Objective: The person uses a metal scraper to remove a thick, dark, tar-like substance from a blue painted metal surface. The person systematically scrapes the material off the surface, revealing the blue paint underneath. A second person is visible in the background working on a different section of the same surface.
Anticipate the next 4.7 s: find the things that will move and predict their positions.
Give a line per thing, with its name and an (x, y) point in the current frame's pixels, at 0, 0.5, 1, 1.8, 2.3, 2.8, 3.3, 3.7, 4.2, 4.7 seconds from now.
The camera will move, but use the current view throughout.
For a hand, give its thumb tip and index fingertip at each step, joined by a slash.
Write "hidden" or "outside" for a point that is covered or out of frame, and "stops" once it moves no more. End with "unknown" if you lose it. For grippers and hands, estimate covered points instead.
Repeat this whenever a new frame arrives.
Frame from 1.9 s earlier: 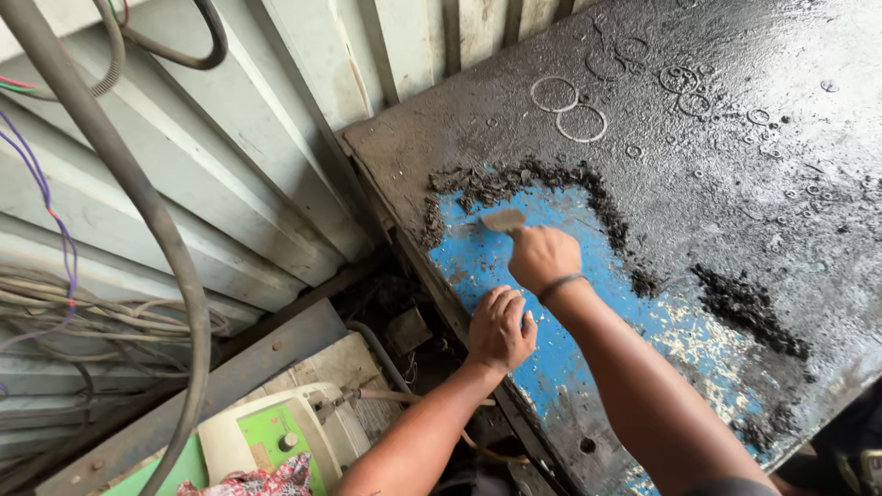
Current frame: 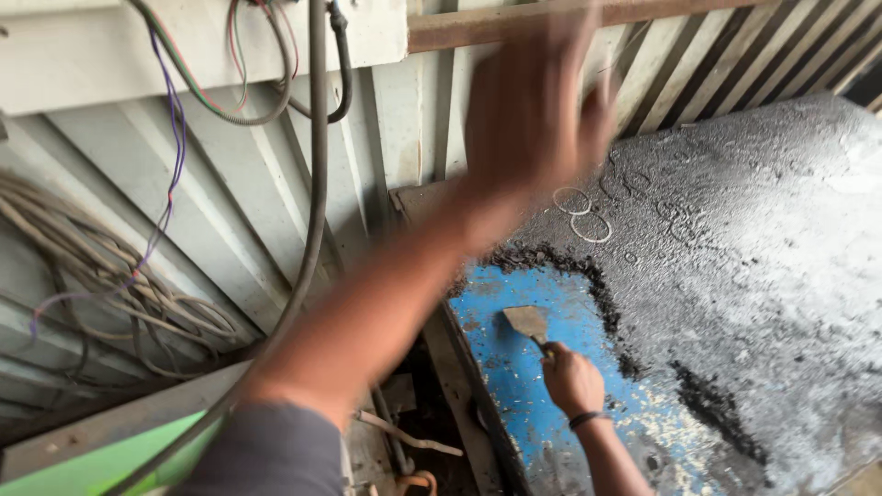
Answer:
metal scraper: (537, 338) (539, 373) (531, 366) (535, 456) (531, 424) (491, 331) (493, 310) (485, 297) (483, 308) (510, 240)
right hand: (546, 358)/(547, 348) (548, 402)/(551, 387) (536, 390)/(541, 380) outside/(556, 471) outside/(552, 452) (509, 370)/(503, 347) (496, 333)/(499, 330) (488, 322)/(494, 317) (483, 325)/(491, 323) (503, 239)/(515, 247)

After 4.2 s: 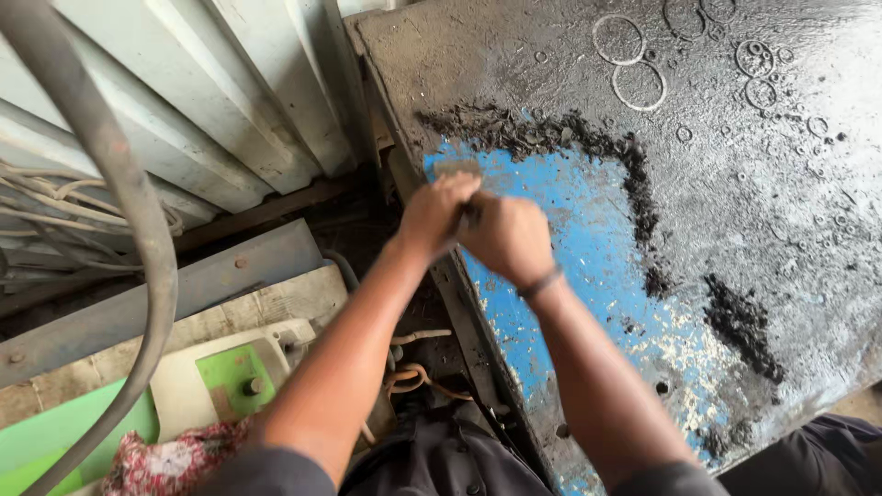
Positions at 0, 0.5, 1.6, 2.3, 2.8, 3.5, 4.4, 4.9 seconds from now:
metal scraper: (464, 197) (500, 104) (420, 136) (439, 112) (513, 107) (322, 83) (357, 85) (394, 93)
left hand: (460, 209)/(475, 189) (499, 111)/(501, 93) (405, 127)/(396, 114) (430, 102)/(422, 92) (519, 86)/(519, 89) (287, 32)/(304, 37) (328, 26)/(340, 52) (364, 28)/(371, 42)
right hand: (463, 220)/(473, 217) (489, 104)/(507, 115) (479, 229)/(486, 222) (481, 227)/(488, 223) (481, 234)/(489, 229) (478, 233)/(487, 228) stops

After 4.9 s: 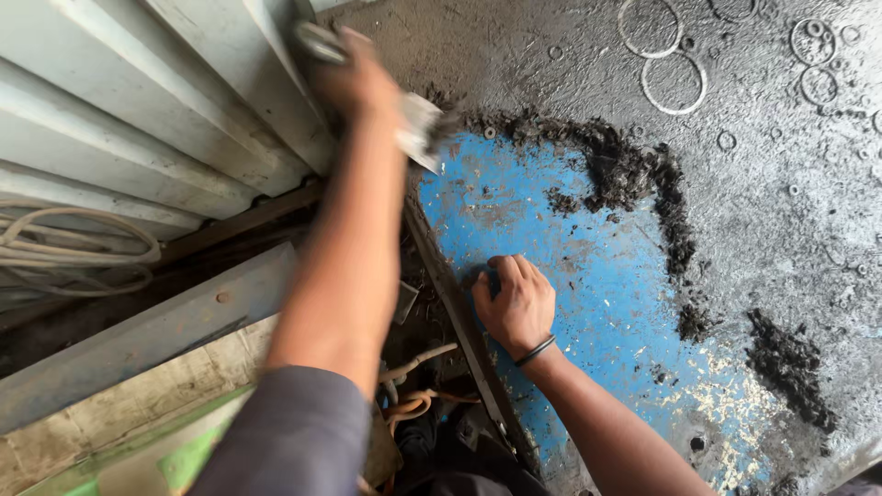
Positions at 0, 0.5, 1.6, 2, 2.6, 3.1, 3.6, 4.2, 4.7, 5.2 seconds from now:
metal scraper: (386, 102) (451, 124) (398, 153) (395, 167) (434, 228) (448, 217) (447, 208) (261, 101) hidden hidden
left hand: (345, 28)/(355, 42) (427, 39)/(426, 62) (382, 85)/(381, 102) (369, 96)/(375, 116) (408, 164)/(416, 194) (438, 153)/(431, 179) (452, 143)/(450, 166) (192, 36)/(222, 67) unknown
right hand: (484, 276)/(493, 269) (482, 270)/(489, 267) (496, 274)/(497, 273) (509, 276)/(507, 278) (565, 276)/(579, 246) (608, 324)/(623, 298) (572, 330)/(582, 308) (470, 289)/(491, 256) (462, 276)/(483, 240) (464, 282)/(484, 248)

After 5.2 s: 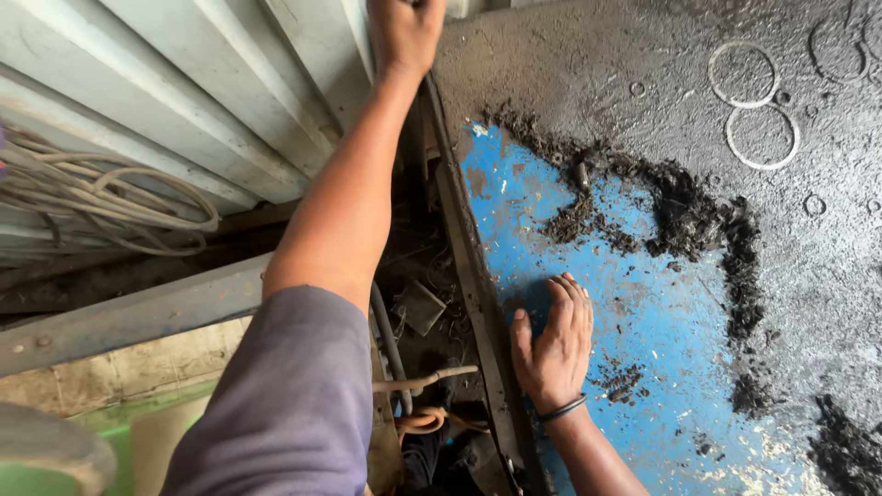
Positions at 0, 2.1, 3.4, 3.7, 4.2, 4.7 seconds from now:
metal scraper: hidden hidden (404, 76) (426, 105) (438, 143) (430, 165)

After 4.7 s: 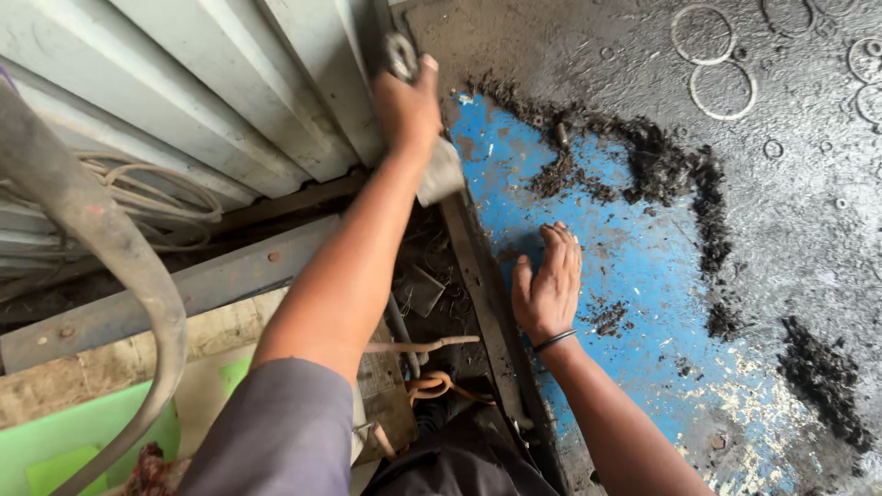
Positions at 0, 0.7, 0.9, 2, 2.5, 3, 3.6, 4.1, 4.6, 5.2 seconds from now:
metal scraper: (426, 132) (412, 99) (426, 128) (392, 118) (399, 22) (405, 20) (419, 36) (453, 51) (441, 49) (466, 96)
left hand: (434, 56)/(418, 75) (411, 18)/(403, 41) (429, 48)/(419, 69) (361, 44)/(373, 72) outside outside outside outside outside/(454, 15) (467, 12)/(459, 37)

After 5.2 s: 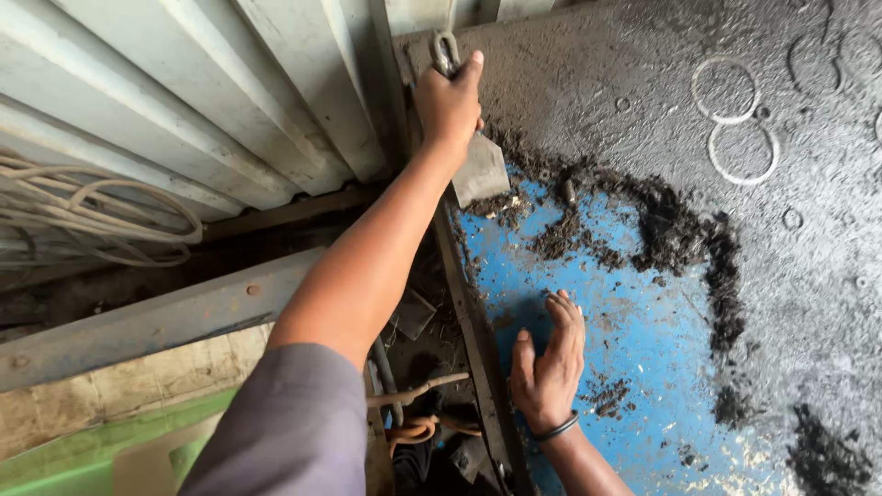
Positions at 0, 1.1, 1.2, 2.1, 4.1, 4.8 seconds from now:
metal scraper: (469, 134) (375, 23) (385, 21) (413, 37) hidden (462, 181)
left hand: (471, 46)/(462, 71) outside outside outside unknown

